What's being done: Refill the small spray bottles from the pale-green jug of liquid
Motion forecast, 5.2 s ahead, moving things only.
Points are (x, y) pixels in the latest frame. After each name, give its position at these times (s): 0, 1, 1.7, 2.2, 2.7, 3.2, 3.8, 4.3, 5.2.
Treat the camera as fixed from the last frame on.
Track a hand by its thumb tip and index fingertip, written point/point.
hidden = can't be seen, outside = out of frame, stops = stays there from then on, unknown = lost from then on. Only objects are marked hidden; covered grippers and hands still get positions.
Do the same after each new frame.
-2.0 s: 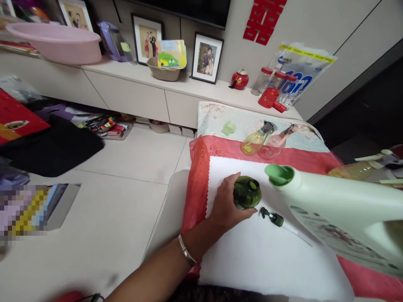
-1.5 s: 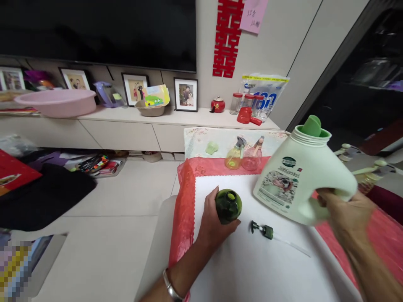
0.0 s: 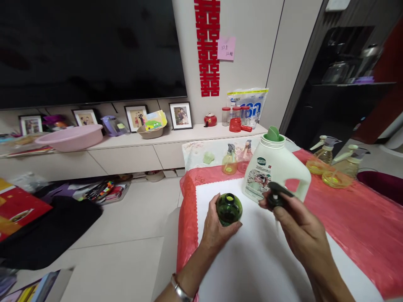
dark pump head with tube: (276, 195) (235, 179) (230, 197) (229, 196) (234, 196) (227, 193) (227, 192) (229, 191) (231, 195)
left hand: (238, 224)/(219, 195) (238, 225)/(221, 195) (221, 203)/(222, 193) (230, 199)/(222, 188) (232, 198)/(229, 190) (230, 198)/(231, 193) (230, 201)/(228, 194) (232, 200)/(227, 194) (232, 202)/(224, 192)
right hand: (273, 207)/(271, 189) (233, 186)/(231, 175) (229, 201)/(224, 192) (232, 200)/(223, 193) (231, 202)/(228, 193) (233, 201)/(226, 190) (230, 203)/(224, 192) (229, 206)/(228, 194) (229, 206)/(227, 195)

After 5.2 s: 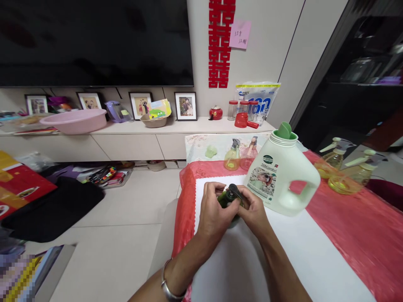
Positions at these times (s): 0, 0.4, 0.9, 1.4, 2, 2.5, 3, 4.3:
dark green round bottle: (230, 207) (230, 207) (230, 206) (229, 206) (230, 208) (230, 207) (231, 207) (244, 208)
dark pump head with tube: (232, 192) (230, 190) (230, 191) (230, 191) (228, 188) (230, 189) (232, 191) (268, 184)
left hand: (233, 199)/(226, 188) (230, 198)/(230, 188) (231, 198)/(228, 193) (232, 199)/(229, 193) (234, 196)/(228, 192) (235, 198)/(225, 191) (231, 199)/(231, 190) (234, 209)/(242, 195)
right hand: (230, 203)/(229, 192) (230, 203)/(226, 190) (229, 205)/(227, 192) (229, 204)/(229, 195) (231, 202)/(228, 195) (228, 205)/(228, 192) (228, 205)/(231, 196) (255, 195)/(257, 184)

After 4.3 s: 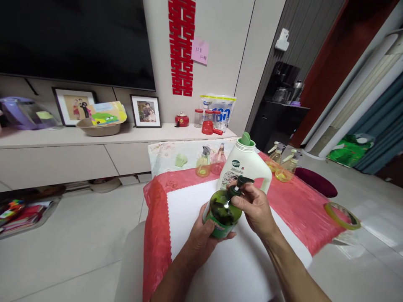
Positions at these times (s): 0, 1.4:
dark green round bottle: (222, 213) (306, 187)
dark pump head with tube: (239, 185) (325, 171)
left hand: (214, 216)/(219, 200) (229, 224)/(236, 217)
right hand: (232, 198)/(231, 188) (297, 183)/(311, 176)

